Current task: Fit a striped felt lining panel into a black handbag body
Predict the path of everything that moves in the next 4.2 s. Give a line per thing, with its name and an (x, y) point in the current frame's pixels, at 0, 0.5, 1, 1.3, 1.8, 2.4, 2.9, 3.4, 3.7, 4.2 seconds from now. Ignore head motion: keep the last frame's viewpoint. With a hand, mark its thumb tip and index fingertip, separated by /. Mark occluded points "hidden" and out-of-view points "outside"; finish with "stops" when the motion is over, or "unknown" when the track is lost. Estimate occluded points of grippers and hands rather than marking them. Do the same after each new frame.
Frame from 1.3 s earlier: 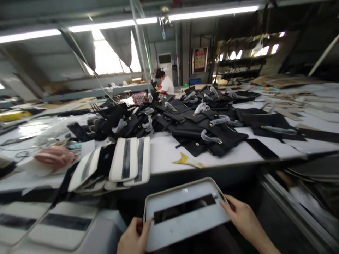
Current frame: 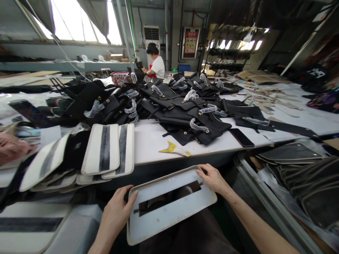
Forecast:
handbag body with white slotted base: (169, 202) (171, 200) (170, 195) (128, 194) stops
striped felt lining panel: (46, 162) (46, 162) (46, 162) (46, 162) (46, 162) (46, 158) (38, 153) outside (30, 184) (101, 191)
left hand: (135, 192)/(133, 189) (134, 189)/(136, 193) (134, 192)/(135, 192) (96, 182)/(96, 181) (55, 177)/(45, 180) (15, 179)/(20, 185) (3, 165)/(14, 167) outside (1, 248)/(20, 214) (48, 222)/(71, 196)

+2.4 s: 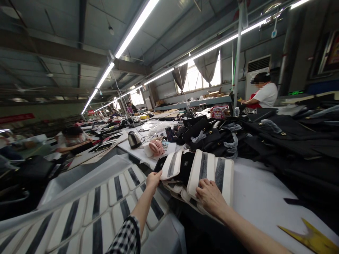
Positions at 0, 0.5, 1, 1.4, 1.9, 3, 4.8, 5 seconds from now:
striped felt lining panel: (172, 165) (171, 160) (143, 146) (179, 188) (225, 244) outside outside outside
left hand: (161, 171)/(160, 176) (161, 162)/(163, 164) (139, 155)/(140, 154) (173, 232)/(176, 209) (202, 245)/(207, 227) outside unknown
right hand: (197, 193)/(199, 196) (197, 192)/(198, 195) (195, 191)/(197, 197) (197, 180)/(189, 181) (233, 241)/(216, 219) unknown

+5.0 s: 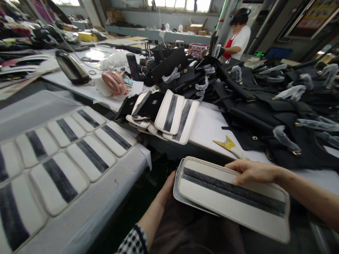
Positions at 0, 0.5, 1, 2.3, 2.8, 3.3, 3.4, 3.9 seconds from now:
handbag body with white slotted base: (204, 209) (212, 211) (212, 210) (216, 209) (220, 209) (223, 209) stops
striped felt lining panel: (233, 194) (225, 193) (224, 188) (224, 190) (227, 193) (230, 193) stops
right hand: (236, 186)/(223, 182) (227, 183)/(214, 169) (209, 183)/(202, 169) (184, 189)/(182, 173) (183, 189)/(182, 174) (185, 188)/(183, 180) (185, 188)/(183, 180) (185, 188)/(183, 173)

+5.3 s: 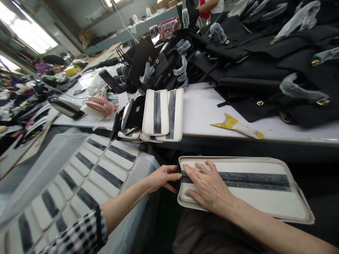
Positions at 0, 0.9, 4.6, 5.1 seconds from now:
striped felt lining panel: (239, 183) (237, 183) (232, 180) (231, 181)
left hand: (182, 177)/(186, 171) (181, 175)/(181, 166) (288, 207)/(299, 181) (286, 206)/(302, 186)

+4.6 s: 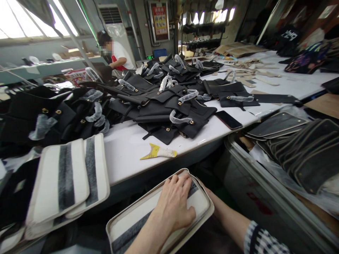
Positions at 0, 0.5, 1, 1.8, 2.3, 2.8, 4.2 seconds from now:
handbag body with white slotted base: hidden hidden (158, 223) (152, 214) (152, 215) (152, 219) (152, 223)
striped felt lining panel: (158, 215) (156, 218) (154, 219) (151, 210) (152, 211) (152, 215) (150, 219)
left hand: (195, 209)/(194, 182) (193, 210)/(196, 185) (191, 208)/(195, 183) (191, 202)/(193, 187) (190, 205)/(194, 188) (189, 206)/(198, 180) (191, 208)/(194, 182)

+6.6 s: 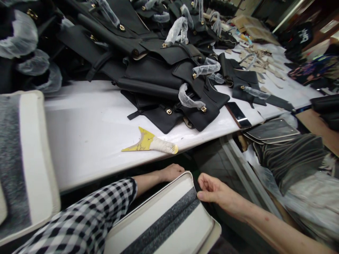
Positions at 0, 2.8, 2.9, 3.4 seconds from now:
striped felt lining panel: (162, 226) outside outside (155, 245)

